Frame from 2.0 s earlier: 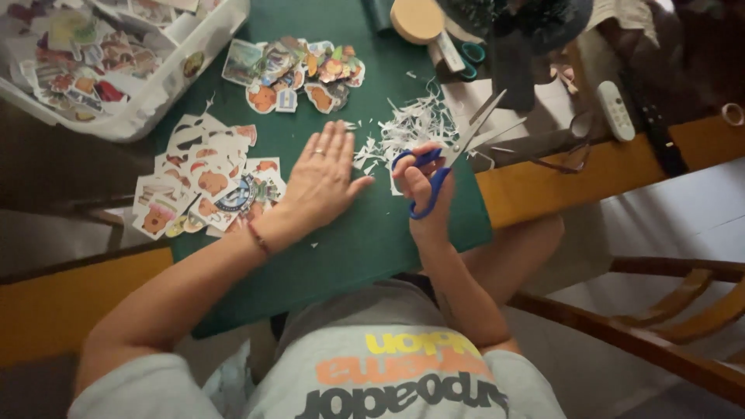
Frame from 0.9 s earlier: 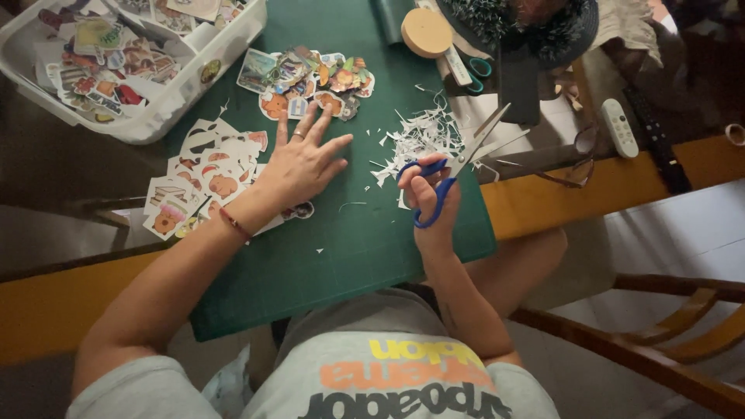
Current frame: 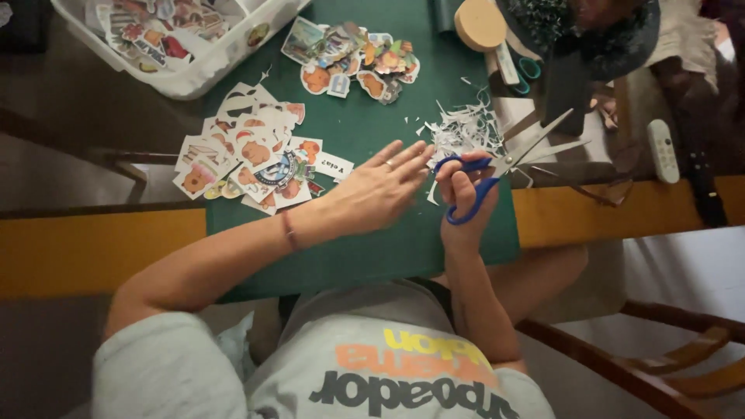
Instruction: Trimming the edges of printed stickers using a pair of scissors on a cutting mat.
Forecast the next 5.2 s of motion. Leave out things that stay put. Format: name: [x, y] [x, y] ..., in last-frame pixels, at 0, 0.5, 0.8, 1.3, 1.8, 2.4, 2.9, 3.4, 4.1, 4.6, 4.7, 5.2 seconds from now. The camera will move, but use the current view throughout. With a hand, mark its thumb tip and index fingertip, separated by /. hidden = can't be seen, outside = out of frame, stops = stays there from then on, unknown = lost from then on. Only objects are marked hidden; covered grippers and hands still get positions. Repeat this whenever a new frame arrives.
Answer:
blue-handled scissors: [495, 172] [493, 171] [490, 170] [416, 171] [402, 174] [400, 174] [401, 174] [402, 174] [403, 178] [414, 172] [414, 172] [398, 184]
white "Y ela?" text sticker: [332, 166] [334, 166] [333, 168] [391, 133] [378, 138] [377, 143] [378, 144] [378, 143] [376, 142] [393, 144] [389, 139] [376, 132]
left hand: [413, 201]/[428, 171] [327, 173]/[325, 155] [323, 169]/[324, 151] [385, 134]/[386, 140] [371, 137]/[372, 144] [373, 139]/[372, 151] [374, 140]/[375, 154] [372, 140]/[374, 150] [373, 140]/[375, 151] [382, 159]/[384, 153] [377, 150]/[380, 146] [369, 126]/[366, 136]
right hand: [459, 171]/[468, 158] [455, 172]/[465, 159] [455, 170]/[463, 158] [401, 191]/[395, 185] [389, 205]/[384, 200] [390, 203]/[384, 200] [391, 203]/[385, 201] [389, 204]/[386, 202] [387, 206]/[395, 208] [393, 200]/[399, 202] [393, 202]/[399, 202] [381, 216]/[386, 210]

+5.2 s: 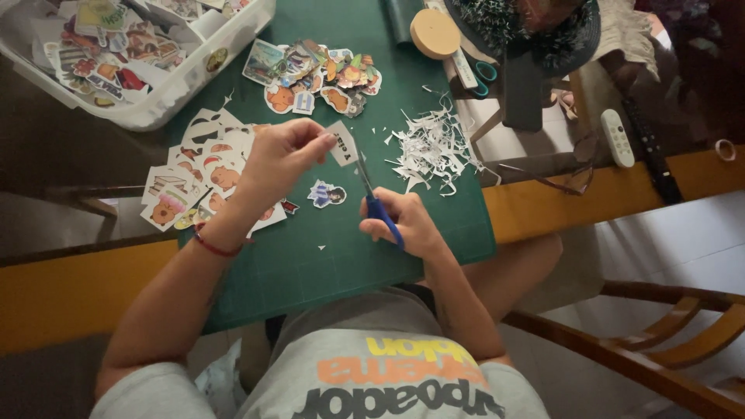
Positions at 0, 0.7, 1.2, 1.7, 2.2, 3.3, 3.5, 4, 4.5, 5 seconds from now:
white "Y ela?" text sticker: [341, 143] [341, 149] [356, 158] [346, 146] [351, 154] [333, 134] [335, 142] [338, 147] [340, 153] [348, 160]
left hand: [334, 137]/[332, 147] [336, 142]/[334, 154] [353, 162]/[344, 175] [338, 145]/[343, 153] [345, 151]/[346, 160] [327, 126]/[328, 141] [332, 133]/[330, 149] [333, 136]/[333, 152] [333, 143]/[337, 154] [344, 149]/[346, 161]

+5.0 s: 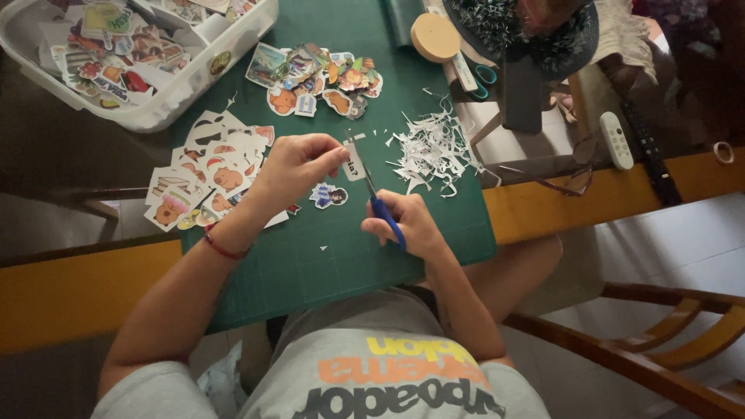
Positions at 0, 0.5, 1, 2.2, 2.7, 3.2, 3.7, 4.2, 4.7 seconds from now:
blue-handled scissors: [372, 192] [439, 176] [374, 172] [447, 181] [450, 180] [368, 187] [366, 190] [366, 193] [361, 197]
white "Y ela?" text sticker: [350, 162] [341, 142] [295, 116] [290, 103] stops
sticker of dark-haired figure in blue: [328, 196] [328, 196] [328, 196] [328, 196] [328, 192] [346, 147] [340, 151] [344, 154] [347, 159]
left hand: [346, 151]/[348, 163] [330, 137]/[335, 148] [287, 108]/[295, 114] [307, 159]/[304, 124] [321, 200]/[319, 177] [341, 153]/[346, 162] [337, 155]/[336, 177] [345, 161]/[340, 180] [344, 159]/[337, 179]
right hand: [359, 224]/[369, 224] [409, 194]/[413, 195] [372, 203]/[379, 172] [414, 197]/[426, 178] [415, 198]/[428, 179] [356, 215]/[353, 207] [354, 226]/[354, 214] [357, 227]/[355, 220] [356, 235]/[353, 226]

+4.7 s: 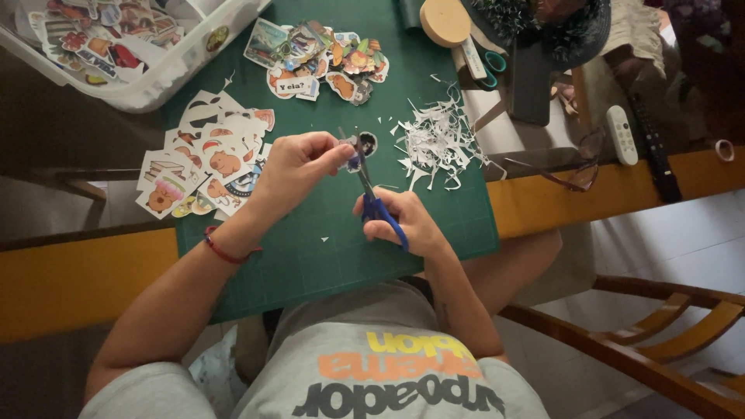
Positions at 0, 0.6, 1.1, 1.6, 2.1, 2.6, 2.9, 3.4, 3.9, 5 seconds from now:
blue-handled scissors: [367, 189] [365, 192] [376, 186] [383, 185] stops
sticker of dark-haired figure in blue: [359, 150] [359, 155] [371, 153] [371, 154] [371, 153] [370, 154] [368, 165] [379, 175] [381, 174] [373, 174]
left hand: [351, 148]/[342, 169] [351, 144]/[339, 166] [360, 154]/[352, 176] [366, 159]/[355, 183] [364, 158]/[353, 183] [360, 154]/[351, 165] [364, 159]/[361, 165] [372, 171]/[366, 181] [373, 173]/[367, 182] [363, 164]/[362, 175]
right hand: [361, 228]/[357, 219] [359, 233]/[359, 222] [370, 232]/[356, 214] [376, 229]/[359, 212] [372, 227]/[367, 214] [370, 229]/[372, 218] [368, 232]/[367, 217] [377, 233]/[362, 212] [375, 231]/[367, 215] [373, 230]/[369, 217]

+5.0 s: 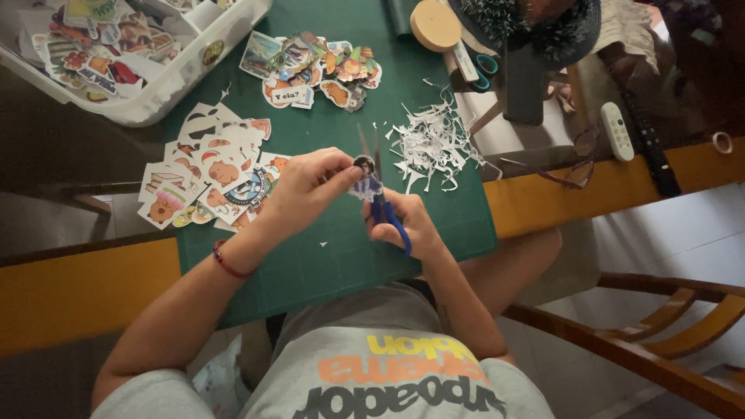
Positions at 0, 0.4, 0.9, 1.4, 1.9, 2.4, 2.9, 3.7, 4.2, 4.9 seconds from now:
sticker of dark-haired figure in blue: [365, 178] [362, 176] [348, 169] [355, 176] [352, 175] [344, 169] [348, 174] [348, 157] [349, 159] [353, 164]
left hand: [357, 169]/[356, 179] [355, 167]/[355, 178] [349, 158]/[351, 164] [354, 162]/[355, 170] [352, 162]/[352, 168] [350, 156]/[352, 169] [353, 163]/[350, 172] [353, 164]/[346, 190] stops

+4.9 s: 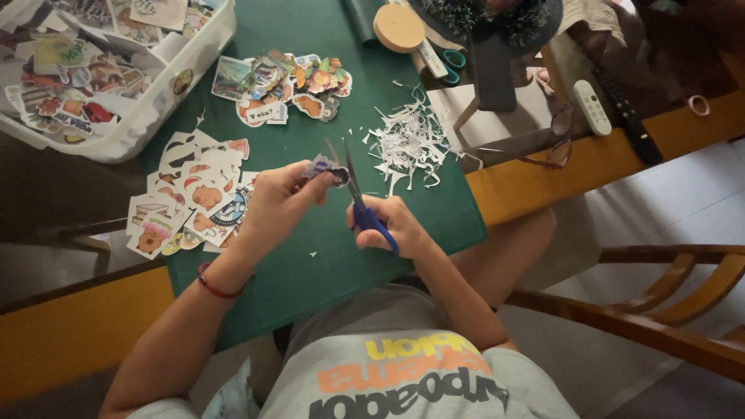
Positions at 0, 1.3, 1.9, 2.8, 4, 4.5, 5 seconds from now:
sticker of dark-haired figure in blue: [327, 172] [323, 165] [330, 159] [341, 169] [342, 170] [349, 177] [352, 180]
left hand: [327, 177]/[321, 200] [319, 165]/[318, 188] [319, 166]/[324, 179] [334, 176]/[333, 191] [334, 180]/[335, 192] [351, 190]/[343, 206] [342, 183]/[341, 190]

